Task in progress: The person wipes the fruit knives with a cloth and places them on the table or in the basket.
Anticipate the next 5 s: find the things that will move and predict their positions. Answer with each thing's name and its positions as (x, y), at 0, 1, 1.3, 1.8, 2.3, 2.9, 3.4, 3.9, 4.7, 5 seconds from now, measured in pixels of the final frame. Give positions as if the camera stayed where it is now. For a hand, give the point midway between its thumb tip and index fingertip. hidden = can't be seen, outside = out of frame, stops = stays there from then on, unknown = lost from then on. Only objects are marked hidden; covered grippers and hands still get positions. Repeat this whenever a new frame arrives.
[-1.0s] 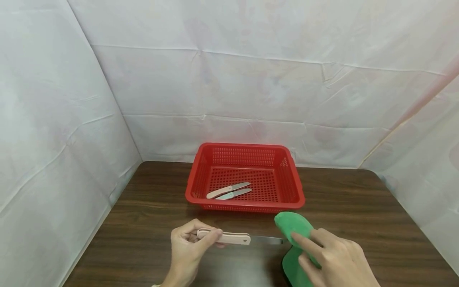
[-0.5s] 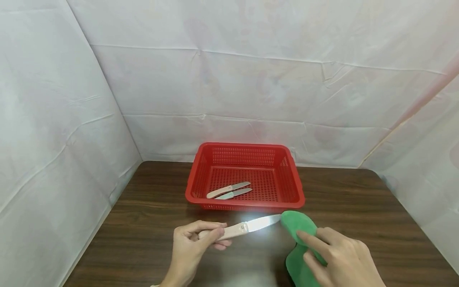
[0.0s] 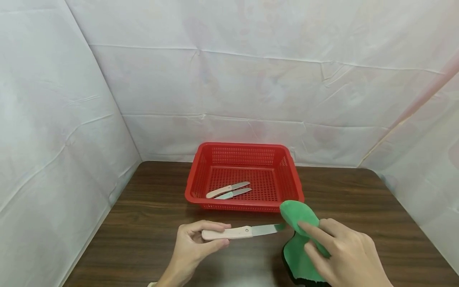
green cloth: (303, 241) (288, 238) (290, 244) (291, 242) (285, 240) (287, 242) (291, 243) (282, 242) (290, 244) (291, 242)
left hand: (224, 239) (229, 244) (222, 246) (223, 244) (229, 247) (223, 248) (218, 248) (228, 246) (217, 246) (216, 245)
right hand: (307, 236) (280, 245) (287, 243) (292, 241) (276, 242) (283, 245) (291, 242) (279, 241) (288, 242) (292, 238)

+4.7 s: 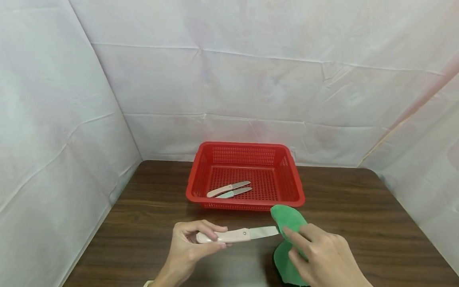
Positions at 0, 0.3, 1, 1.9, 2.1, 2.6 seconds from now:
pale pink-handled fruit knife: (241, 234) (240, 232) (243, 232) (243, 224) (237, 216) (229, 184)
green cloth: (291, 242) (292, 240) (290, 234) (285, 237) (291, 237) (330, 226)
left hand: (218, 245) (218, 243) (223, 239) (221, 234) (216, 223) (217, 187)
right hand: (289, 241) (293, 237) (289, 231) (282, 235) (297, 224) (336, 206)

